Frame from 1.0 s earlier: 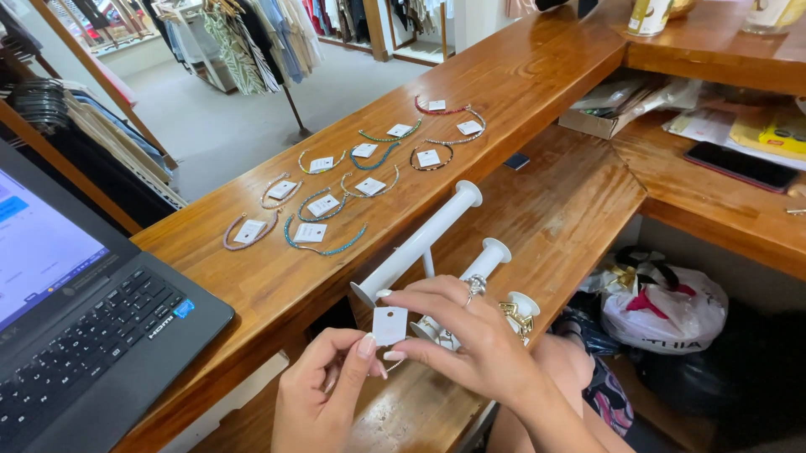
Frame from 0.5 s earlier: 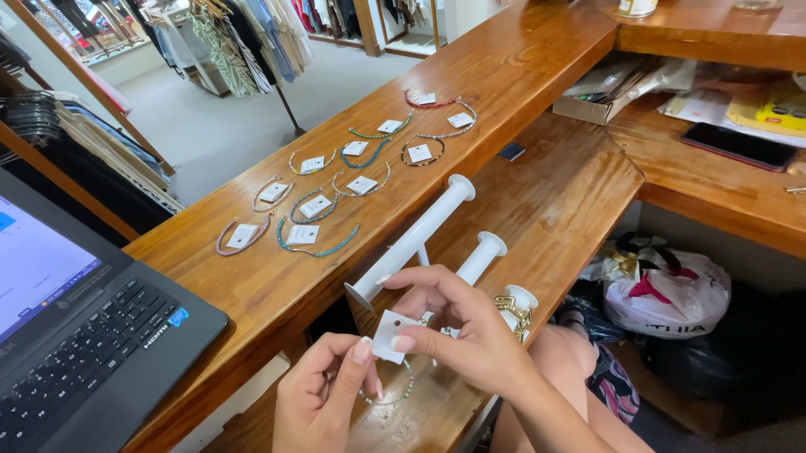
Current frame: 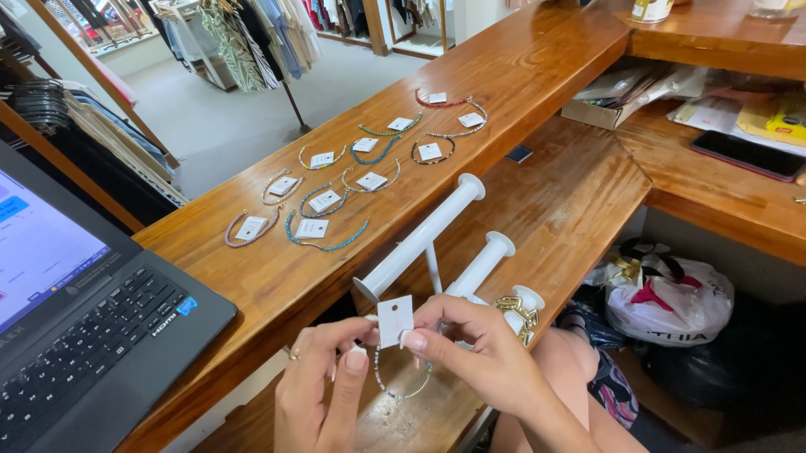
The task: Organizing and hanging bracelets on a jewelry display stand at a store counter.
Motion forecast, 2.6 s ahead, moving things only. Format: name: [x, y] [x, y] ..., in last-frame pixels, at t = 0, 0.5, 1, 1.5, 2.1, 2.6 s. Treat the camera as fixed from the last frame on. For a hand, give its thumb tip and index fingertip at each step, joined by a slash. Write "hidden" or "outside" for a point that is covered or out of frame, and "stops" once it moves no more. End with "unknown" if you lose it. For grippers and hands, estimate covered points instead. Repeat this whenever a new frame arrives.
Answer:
thin beaded bracelet with white tag: [401, 355] [357, 341] [365, 332] [363, 265] [406, 258] hidden
left hand: [355, 353]/[376, 327] [340, 328]/[341, 329] [333, 326]/[332, 310] [279, 315]/[281, 307] [282, 324]/[285, 317] [265, 317]/[271, 315]
right hand: [411, 337]/[410, 344] [436, 323]/[417, 321] [371, 316]/[375, 315] [364, 240]/[374, 251] [436, 273]/[442, 273] [407, 271]/[390, 254]

